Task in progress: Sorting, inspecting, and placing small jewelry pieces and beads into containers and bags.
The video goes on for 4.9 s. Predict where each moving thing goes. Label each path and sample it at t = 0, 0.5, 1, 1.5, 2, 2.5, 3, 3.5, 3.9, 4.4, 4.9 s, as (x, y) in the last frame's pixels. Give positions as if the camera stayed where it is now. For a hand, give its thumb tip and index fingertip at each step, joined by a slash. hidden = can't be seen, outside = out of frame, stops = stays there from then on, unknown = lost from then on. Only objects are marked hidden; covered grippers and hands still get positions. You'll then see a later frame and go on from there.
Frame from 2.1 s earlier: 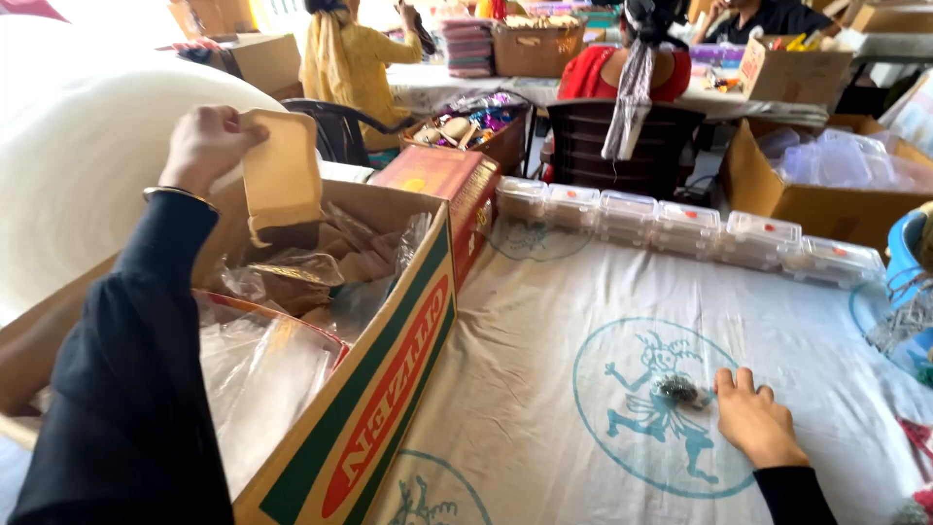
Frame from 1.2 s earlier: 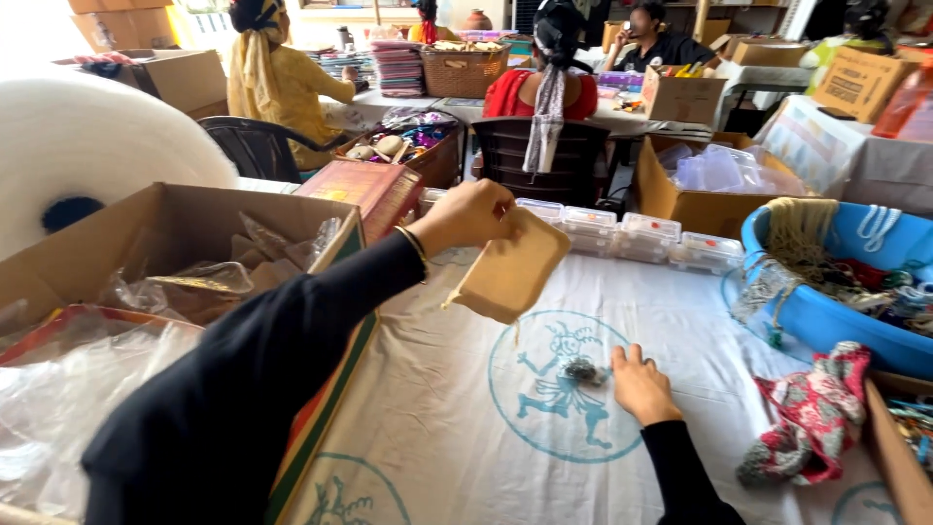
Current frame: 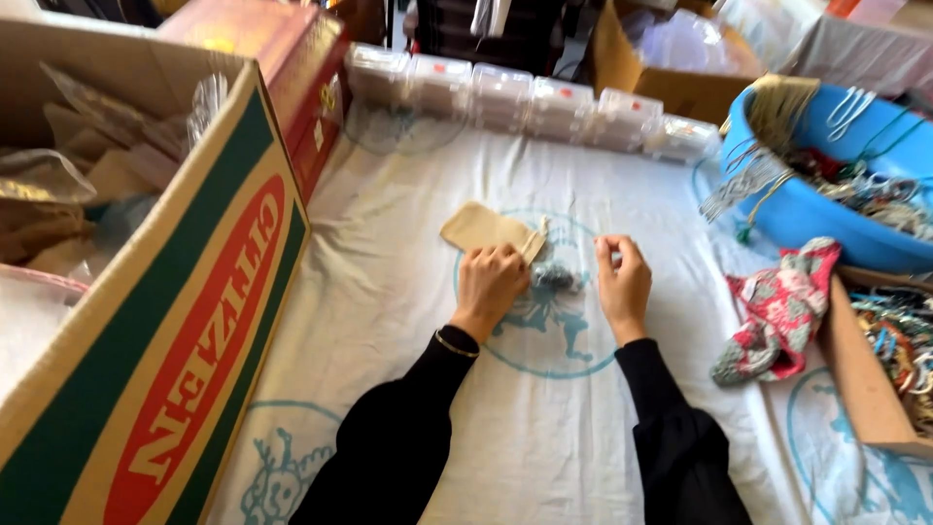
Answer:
beige drawstring pouch: (491, 232) (500, 223) (523, 232) (518, 225) (525, 236) (525, 237) (515, 235) (513, 231) (510, 231) (534, 248) (534, 244)
grey beaded jewelry piece: (554, 277) (554, 277) (554, 277) (554, 277) (552, 275) (556, 281) (552, 291) (547, 265) (549, 259) (569, 262) (563, 274)
left hand: (529, 271)/(516, 273) (523, 241)/(515, 245) (527, 244)/(518, 244) (522, 238)/(512, 238) (514, 241)/(506, 238) (516, 242)/(507, 240) (519, 254)/(519, 245) (523, 247)/(517, 232) (531, 251)/(529, 245) (542, 281)/(544, 254) (538, 267)/(530, 231)
right hand: (601, 241)/(599, 244) (577, 262)/(566, 246) (548, 256)/(549, 254) (550, 253)/(550, 248) (563, 269)/(562, 264) (552, 296)/(544, 278) (563, 302)/(551, 284) (553, 274)/(547, 263) (549, 271)/(551, 258) (575, 272)/(574, 260) (568, 282)/(567, 272)

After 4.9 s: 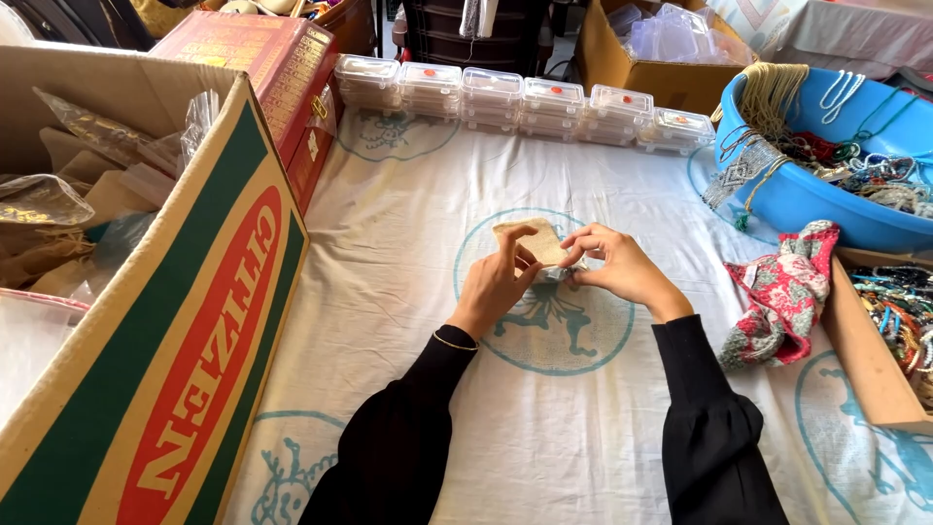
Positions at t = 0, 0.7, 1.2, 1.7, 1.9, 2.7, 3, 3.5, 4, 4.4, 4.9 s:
beige drawstring pouch: (534, 242) (541, 244) (532, 234) (533, 235) (533, 235) (552, 264) (559, 268) (578, 212) (549, 223) (566, 225) (553, 239)
left hand: (539, 266)/(529, 230) (542, 263)/(537, 239) (547, 269)/(542, 249) (547, 279)/(540, 268) (541, 269)/(535, 266) (556, 242)/(553, 228) (551, 239)/(554, 224) (571, 241)/(558, 170) (544, 237)/(544, 236) (545, 246)/(544, 240) (543, 250)/(542, 238)
right hand: (571, 279)/(569, 269) (565, 264)/(567, 255) (559, 274)/(561, 263) (563, 278)/(560, 259) (566, 263)/(562, 255) (589, 235)/(584, 226) (568, 252)/(564, 200) (585, 195)/(578, 164) (556, 245)/(555, 231) (569, 247)/(568, 237) (565, 255)/(564, 238)

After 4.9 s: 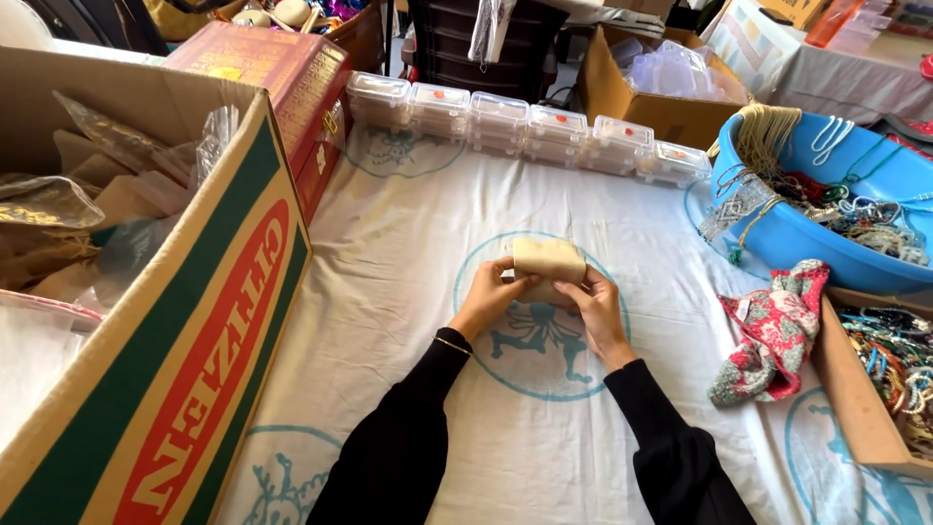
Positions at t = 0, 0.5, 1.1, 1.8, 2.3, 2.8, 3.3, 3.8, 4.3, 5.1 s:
left hand: (538, 277)/(537, 264) (549, 304)/(545, 268) (545, 278)/(532, 281) (538, 276)/(532, 279) (538, 278)/(536, 273) (540, 281)/(545, 273) (556, 300)/(546, 276) (537, 271)/(527, 268) (537, 271)/(534, 265) (550, 285)/(540, 244)
right hand: (560, 283)/(559, 265) (568, 277)/(561, 265) (575, 269)/(563, 256) (558, 274)/(560, 271) (556, 273)/(561, 272) (560, 278)/(562, 260) (580, 269)/(567, 266) (566, 269)/(558, 268) (564, 271)/(565, 278) (608, 259)/(570, 266)

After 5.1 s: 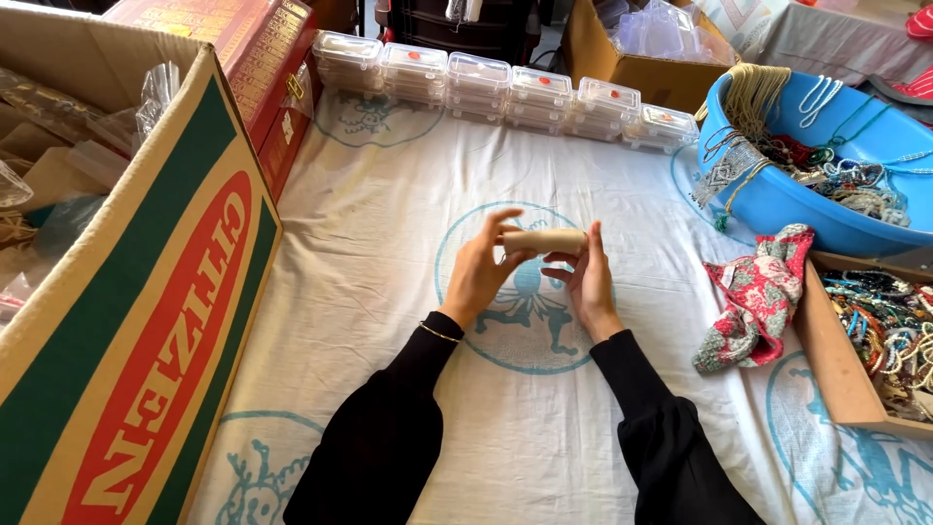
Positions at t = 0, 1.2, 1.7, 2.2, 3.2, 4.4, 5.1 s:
beige drawstring pouch: (544, 242) (529, 266) (531, 255) (550, 276) hidden (557, 273) (537, 276)
left hand: (535, 256)/(525, 213) (521, 252)/(509, 237) (517, 283)/(523, 241) (547, 294)/(552, 239) (568, 339)/(579, 273) (568, 313)/(561, 281) (520, 275)/(510, 262)
right hand: (594, 229)/(556, 236) (539, 256)/(556, 241) (513, 278)/(523, 231) (559, 245)/(598, 200) (714, 308)/(722, 270) outside unknown

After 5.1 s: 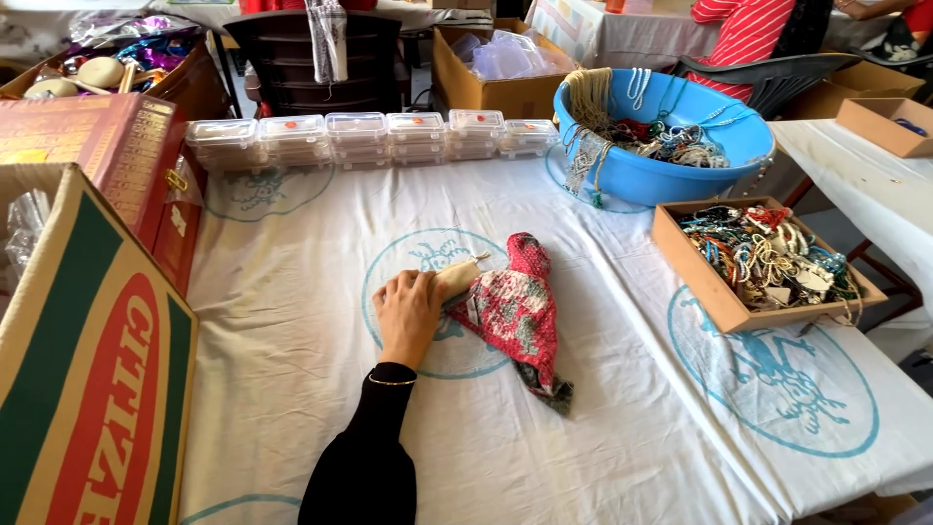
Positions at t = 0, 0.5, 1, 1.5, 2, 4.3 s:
beige drawstring pouch: (453, 279) (407, 269) (374, 266) (386, 269) stops
clear plastic hinged box: hidden (755, 259) (421, 270) (476, 280) (468, 280) (463, 281)
left hand: (440, 283)/(429, 274) (407, 275)/(387, 255) (383, 269)/(371, 263) (432, 266)/(423, 247) (456, 282)/(431, 269) (453, 297)/(443, 275)

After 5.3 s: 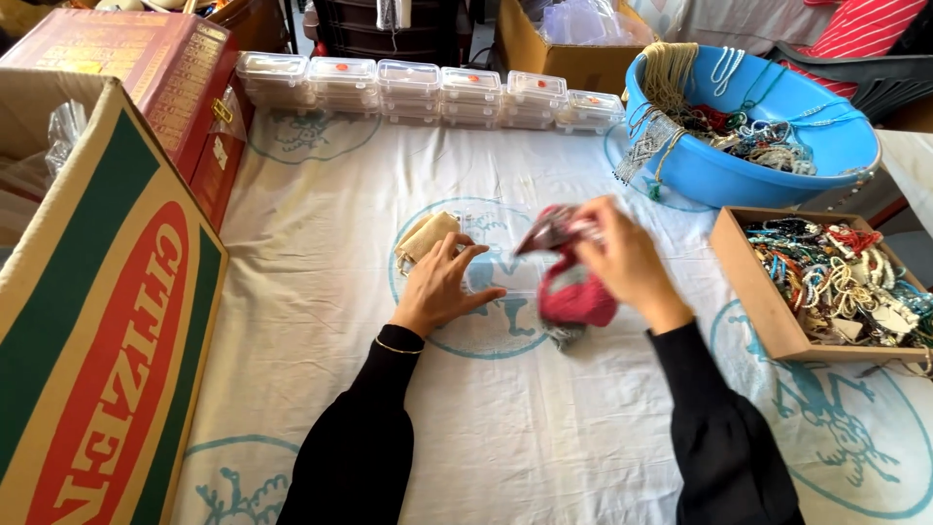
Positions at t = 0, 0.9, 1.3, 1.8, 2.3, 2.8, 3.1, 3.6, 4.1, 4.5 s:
red and grey floral cloth: (571, 280) (543, 309) (551, 306) (547, 303) (513, 299) (526, 303) (530, 308) (528, 314) (538, 315) (536, 317)
right hand: (578, 243)/(582, 219) (513, 280)/(488, 285) (530, 274)/(516, 275) (531, 271)/(522, 256) (505, 278)/(502, 252) (508, 269)/(508, 250) (509, 272)/(508, 257) (491, 282)/(479, 266) (516, 271)/(509, 259) (504, 276)/(489, 280)

